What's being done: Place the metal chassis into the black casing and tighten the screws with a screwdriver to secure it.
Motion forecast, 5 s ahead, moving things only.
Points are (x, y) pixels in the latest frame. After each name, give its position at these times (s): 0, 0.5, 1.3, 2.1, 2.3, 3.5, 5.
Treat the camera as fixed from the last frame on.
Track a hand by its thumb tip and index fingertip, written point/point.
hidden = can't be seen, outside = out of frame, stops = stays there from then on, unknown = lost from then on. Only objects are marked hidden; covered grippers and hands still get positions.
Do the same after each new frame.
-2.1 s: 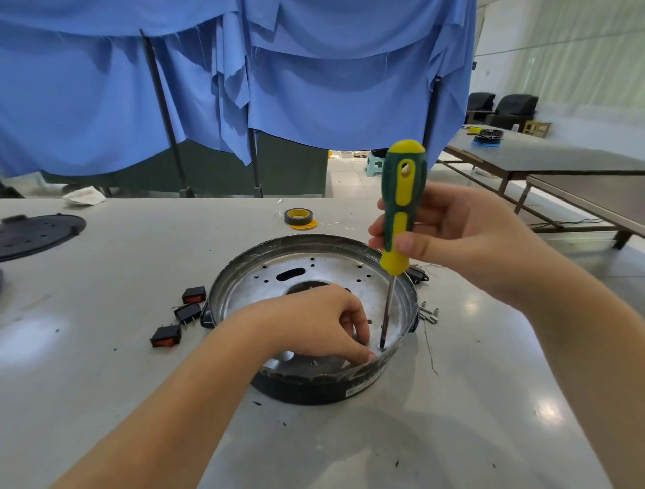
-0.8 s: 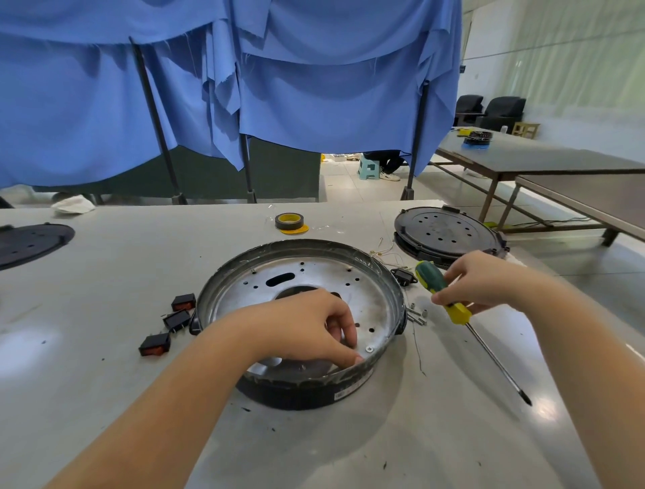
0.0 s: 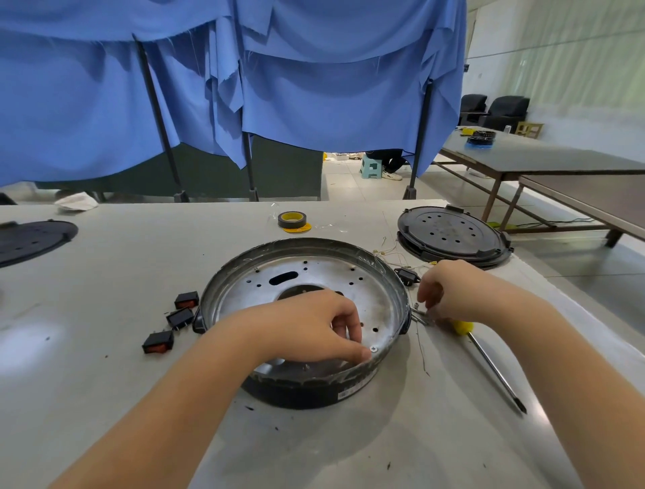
round black casing with metal chassis: (304, 320) (305, 320) (307, 320) (326, 333) (330, 332) (305, 232) (328, 231)
left hand: (372, 348)/(362, 341) (375, 336)/(360, 338) (216, 287)/(229, 282) (341, 424)/(313, 364) unknown
right hand: (430, 316)/(419, 304) (416, 275)/(405, 280) (389, 283)/(400, 299) (400, 277)/(406, 289) (399, 276)/(405, 289) (346, 252)/(343, 251) (334, 266)/(336, 266)

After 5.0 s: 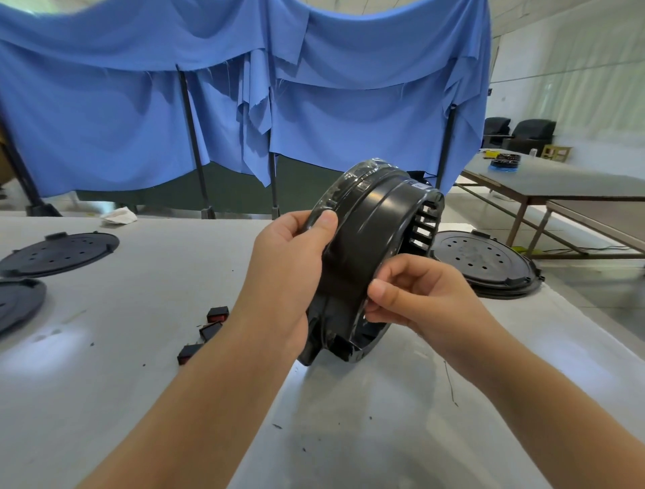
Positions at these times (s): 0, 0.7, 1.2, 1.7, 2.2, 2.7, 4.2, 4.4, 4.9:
round black casing with metal chassis: (363, 257) (344, 258) (334, 272) (345, 311) (345, 338) (344, 343) (346, 342) (348, 342) (342, 342)
long silver screw: hidden hidden hidden hidden hidden hidden (452, 321) (444, 300) (336, 375)
left hand: (331, 211)/(342, 218) (357, 230)/(354, 231) (384, 276)/(376, 274) (411, 308)/(394, 306) (406, 388)/(395, 378) (408, 413)/(394, 396) (347, 382)/(339, 366) (345, 380)/(337, 364) (331, 376)/(322, 360)
right hand: (370, 292)/(371, 292) (344, 317)/(329, 310) (374, 359)/(354, 342) (390, 382)/(387, 396) (414, 417)/(390, 411) (440, 417)/(398, 408) (456, 324)/(448, 319) (437, 283)/(439, 283) (326, 357)/(324, 355)

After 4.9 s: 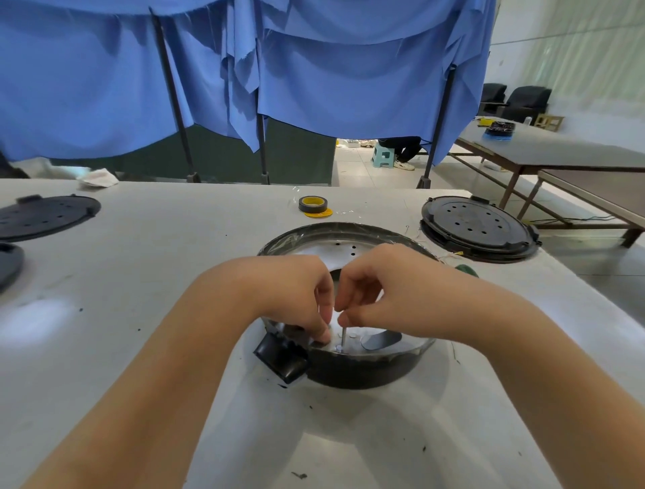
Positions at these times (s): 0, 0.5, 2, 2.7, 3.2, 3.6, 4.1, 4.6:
green and yellow screwdriver: (468, 271) (468, 271) (468, 271) (468, 271) (468, 271) (490, 311) (488, 268) (433, 227)
long silver screw: (344, 336) (352, 344) (363, 352) (363, 346) hidden hidden hidden hidden
left hand: (336, 337)/(327, 322) (347, 342)/(337, 334) (350, 343)/(332, 333) (355, 337)/(331, 330) (378, 351)/(356, 343) stops
right hand: (334, 318)/(332, 316) (347, 327)/(344, 325) (359, 344)/(351, 349) (357, 345)/(355, 338) (449, 268)/(465, 277) (462, 303)/(480, 289) (465, 257)/(469, 221) (422, 202)/(427, 182)

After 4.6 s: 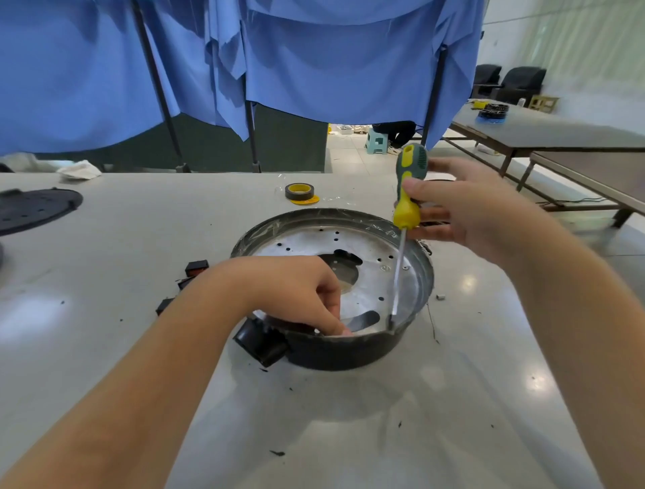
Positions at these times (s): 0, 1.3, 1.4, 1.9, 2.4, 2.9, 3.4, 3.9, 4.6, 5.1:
green and yellow screwdriver: (407, 209) (360, 200) (361, 199) (362, 197) (357, 192) (357, 160) (361, 172) (360, 180) (351, 211) (350, 206)
left hand: (354, 330)/(331, 325) (351, 310)/(341, 320) (351, 310)/(341, 320) (350, 333)/(346, 330) (352, 333)/(349, 328) (352, 324)/(352, 316) (391, 272)/(395, 252) (373, 254)/(380, 243) (380, 268)/(376, 244) (353, 243)/(371, 235)
right hand: (398, 184)/(406, 164) (373, 198)/(363, 147) (374, 197)/(364, 145) (373, 199)/(362, 145) (373, 200)/(352, 147) (347, 223)/(354, 181) (320, 230)/(345, 192) (336, 205)/(338, 170) (338, 230)/(358, 184) (364, 213)/(342, 161)

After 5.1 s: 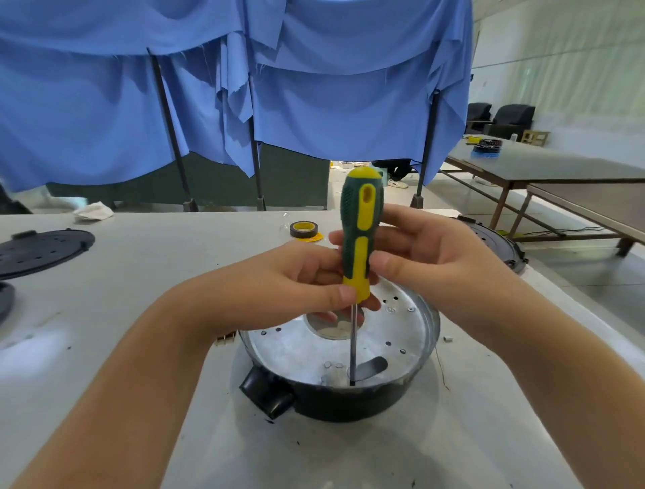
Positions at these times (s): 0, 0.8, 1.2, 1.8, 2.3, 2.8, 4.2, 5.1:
green and yellow screwdriver: (357, 274) (369, 277) (378, 275) (370, 277) (365, 276) (376, 275) (365, 275) (372, 274)
left hand: (358, 293)/(376, 283) (370, 297)/(390, 271) (391, 304)/(373, 282) (394, 306)/(396, 278) (364, 290)/(383, 260) (391, 310)/(385, 283) (387, 310)/(381, 277) (375, 311)/(375, 290)
right hand: (368, 263)/(346, 216) (364, 254)/(357, 195) (360, 269)/(365, 218) (362, 277)/(358, 230) (370, 258)/(359, 198) (360, 267)/(364, 219) (355, 280)/(349, 229) (351, 272)/(361, 218)

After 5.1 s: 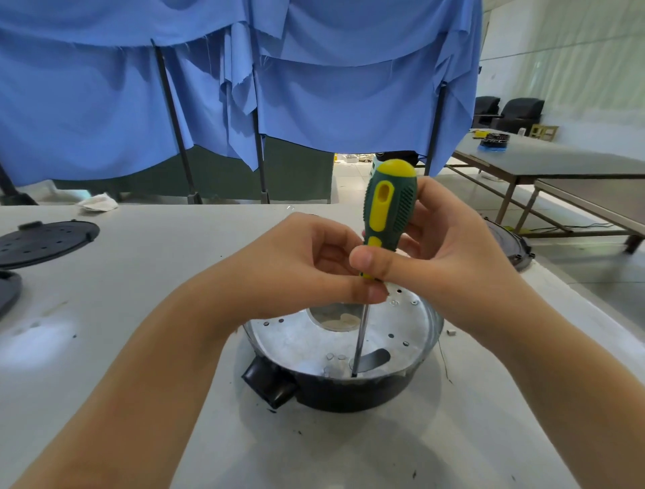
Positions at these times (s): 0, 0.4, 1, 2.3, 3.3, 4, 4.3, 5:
green and yellow screwdriver: (375, 264) (367, 272) (367, 271) (371, 270) (373, 276) stops
left hand: (378, 302)/(378, 280) (359, 287)/(378, 268) (343, 380)/(336, 375) stops
right hand: (354, 260)/(365, 207) (372, 255)/(354, 203) (355, 263)/(353, 220) (368, 191)/(373, 196) (349, 189)/(362, 202) (340, 210)/(385, 205) (338, 217)/(397, 212) (340, 217)/(365, 200)

